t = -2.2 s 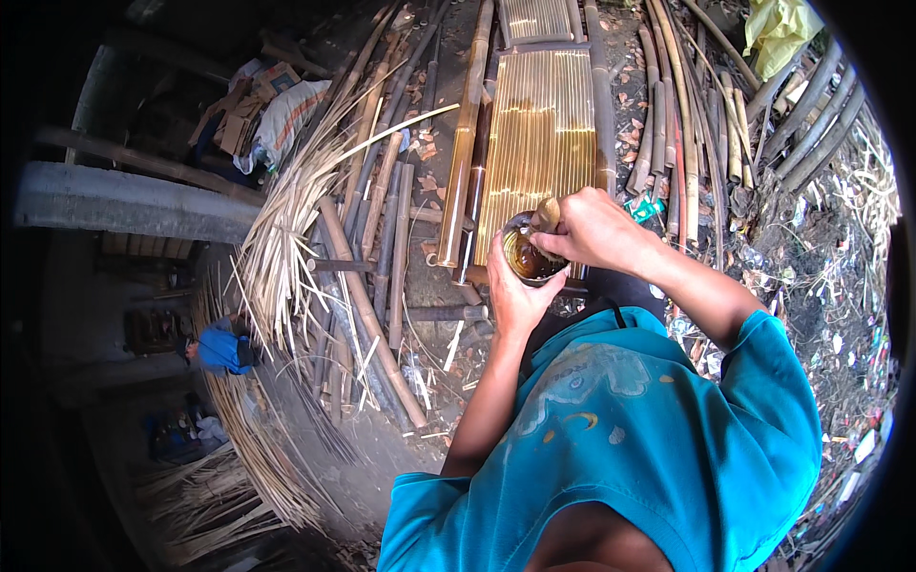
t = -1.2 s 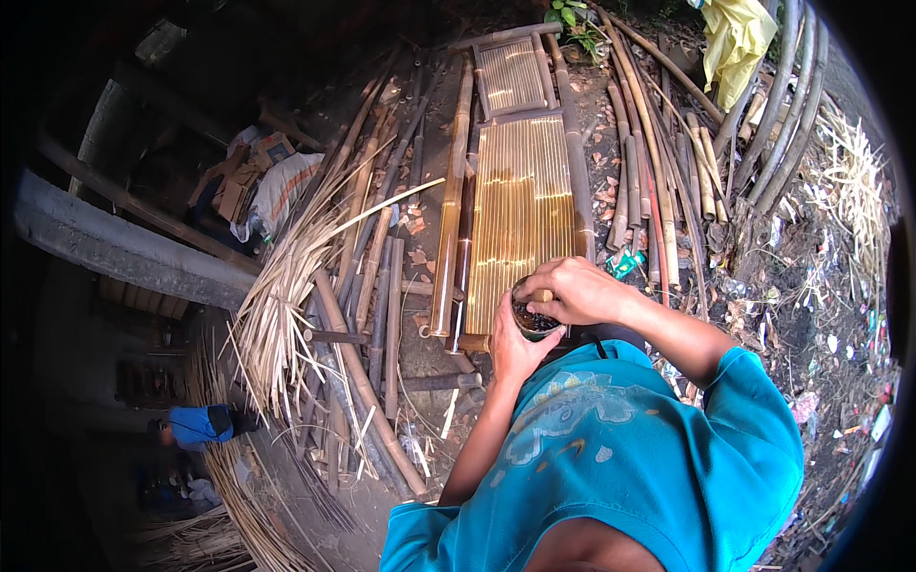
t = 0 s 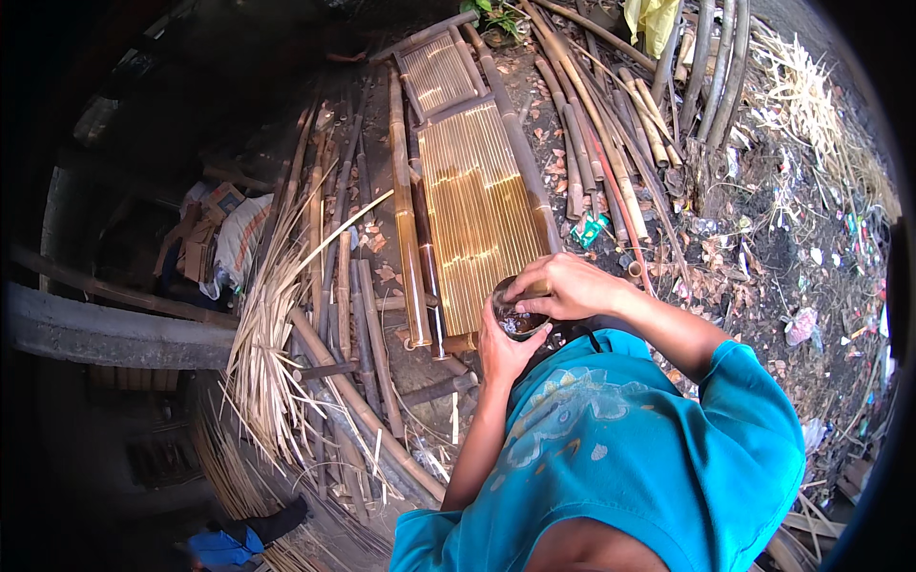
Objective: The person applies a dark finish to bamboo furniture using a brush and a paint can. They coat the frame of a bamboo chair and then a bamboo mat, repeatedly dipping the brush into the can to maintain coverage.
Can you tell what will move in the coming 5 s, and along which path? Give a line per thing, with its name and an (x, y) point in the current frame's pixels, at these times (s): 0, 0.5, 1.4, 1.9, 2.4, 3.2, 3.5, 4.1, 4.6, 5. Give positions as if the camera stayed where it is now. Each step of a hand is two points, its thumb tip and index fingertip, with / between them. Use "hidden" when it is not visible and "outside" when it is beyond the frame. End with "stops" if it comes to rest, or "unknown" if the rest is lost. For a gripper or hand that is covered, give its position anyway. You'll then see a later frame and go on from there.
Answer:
green paint can: (521, 309) (505, 265) (504, 201) (492, 211) (502, 227) (512, 220) (510, 220) (496, 227) (507, 203) (524, 200)
wooden-handled paintbrush: (527, 292) (574, 210) (562, 227) (573, 255) (581, 277) (589, 304) (587, 299) (575, 259) (575, 275) (568, 266)
left hand: (548, 326)/(489, 293) (532, 276)/(475, 262) (525, 199)/(484, 207) (508, 214)/(475, 215) (516, 232)/(490, 225) (525, 225)/(501, 219) (521, 225)/(497, 218) (508, 231)/(484, 231) (520, 206)/(494, 202) (537, 202)/(511, 197)
right hand: (527, 314)/(517, 301) (584, 200)/(575, 203) (556, 220)/(552, 222) (572, 251)/(569, 252) (575, 277)/(574, 277) (586, 298)/(584, 302) (590, 295)/(588, 299) (575, 252)/(573, 256) (572, 262)/(570, 268) (571, 259)/(568, 265)

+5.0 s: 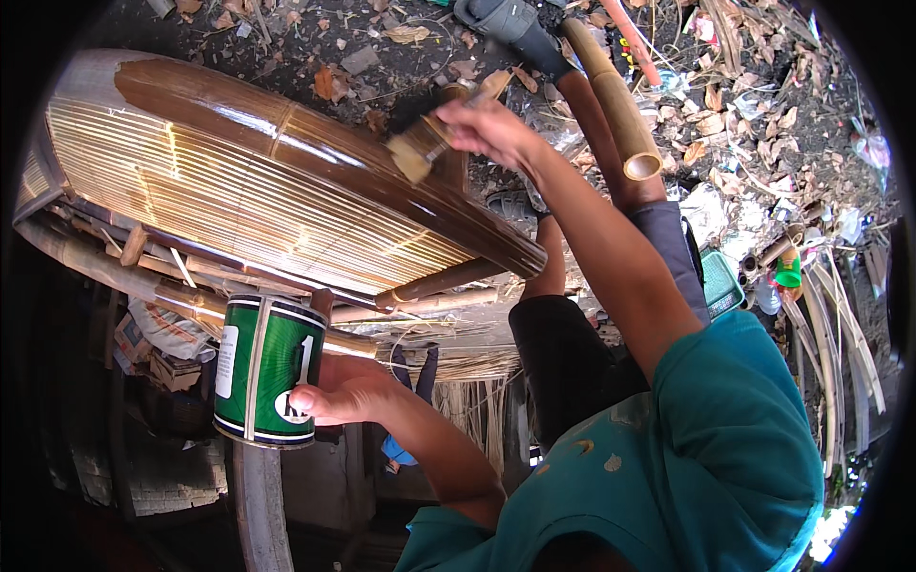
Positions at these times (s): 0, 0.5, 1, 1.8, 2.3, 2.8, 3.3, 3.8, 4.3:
green paint can: (269, 370) (300, 378) (342, 390) (354, 362) (407, 382) (458, 400) (465, 407) (484, 402) (560, 369)
wooden-handled paintbrush: (442, 130) (566, 225) (470, 250) (155, 98) (124, 108) (458, 238) (498, 255) (460, 283) (473, 273)
left hand: (298, 395)/(249, 374) (336, 402)/(277, 388) (368, 395)/(339, 391) (364, 362)/(367, 373) (422, 384)/(411, 390) (473, 401)/(458, 401) (482, 408)/(465, 409) (499, 402)/(485, 403) (562, 375)/(568, 367)
right hand: (439, 114)/(441, 117) (560, 215)/(558, 214) (481, 257)/(469, 243) (188, 112)/(189, 97) (170, 120)/(170, 107) (455, 250)/(465, 233) (509, 265)/(496, 256) (469, 289)/(466, 282) (470, 277)/(464, 270)

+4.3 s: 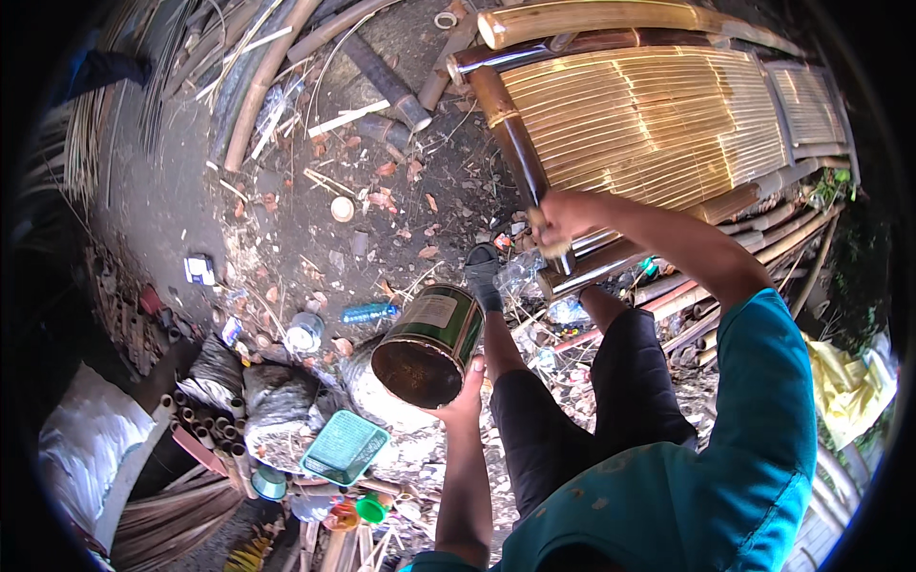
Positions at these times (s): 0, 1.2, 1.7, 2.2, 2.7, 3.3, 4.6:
green paint can: (428, 346) (433, 363) (437, 366) (425, 348) (420, 349) (423, 349) (464, 383)
wooden-handled paintbrush: (545, 232) (518, 223) (461, 106) (431, 48) (443, 58) (444, 56) (524, 284)
left hand: (473, 359)/(407, 354) (473, 360)/(435, 357) (461, 369)/(455, 355) (463, 349)/(445, 337) (458, 349)/(435, 338) (448, 350)/(440, 340) (506, 378)/(452, 386)
right hand: (539, 226)/(539, 219) (515, 215)/(516, 203) (454, 99)/(451, 98) (426, 54)/(430, 42) (429, 56)/(431, 45) (424, 59)/(429, 41) (515, 281)/(515, 274)

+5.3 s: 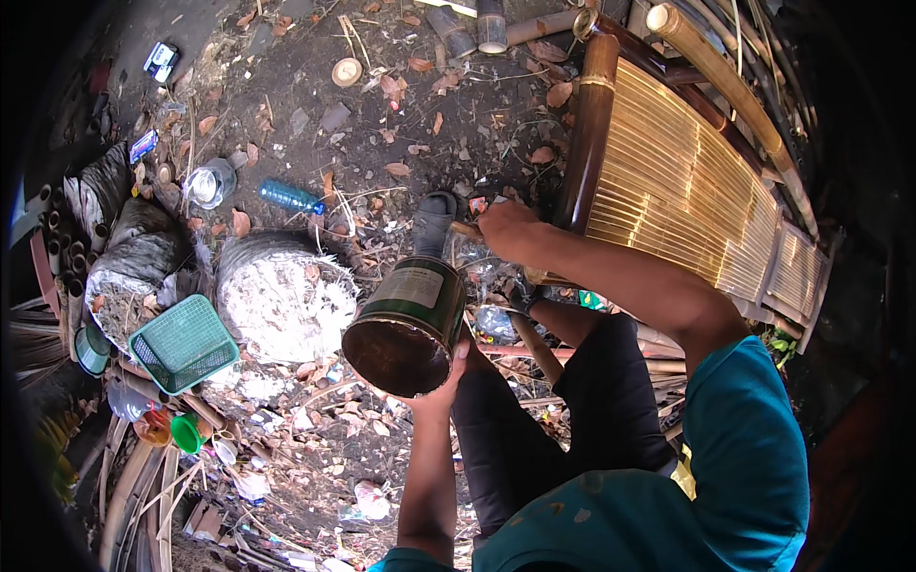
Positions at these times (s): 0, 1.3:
green paint can: (405, 326) (512, 204)
wooden-handled paintbrush: (501, 249) (585, 248)
left hand: (458, 342)/(389, 322) (557, 267)/(496, 204)
right hand: (492, 238)/(493, 237) (586, 244)/(586, 237)

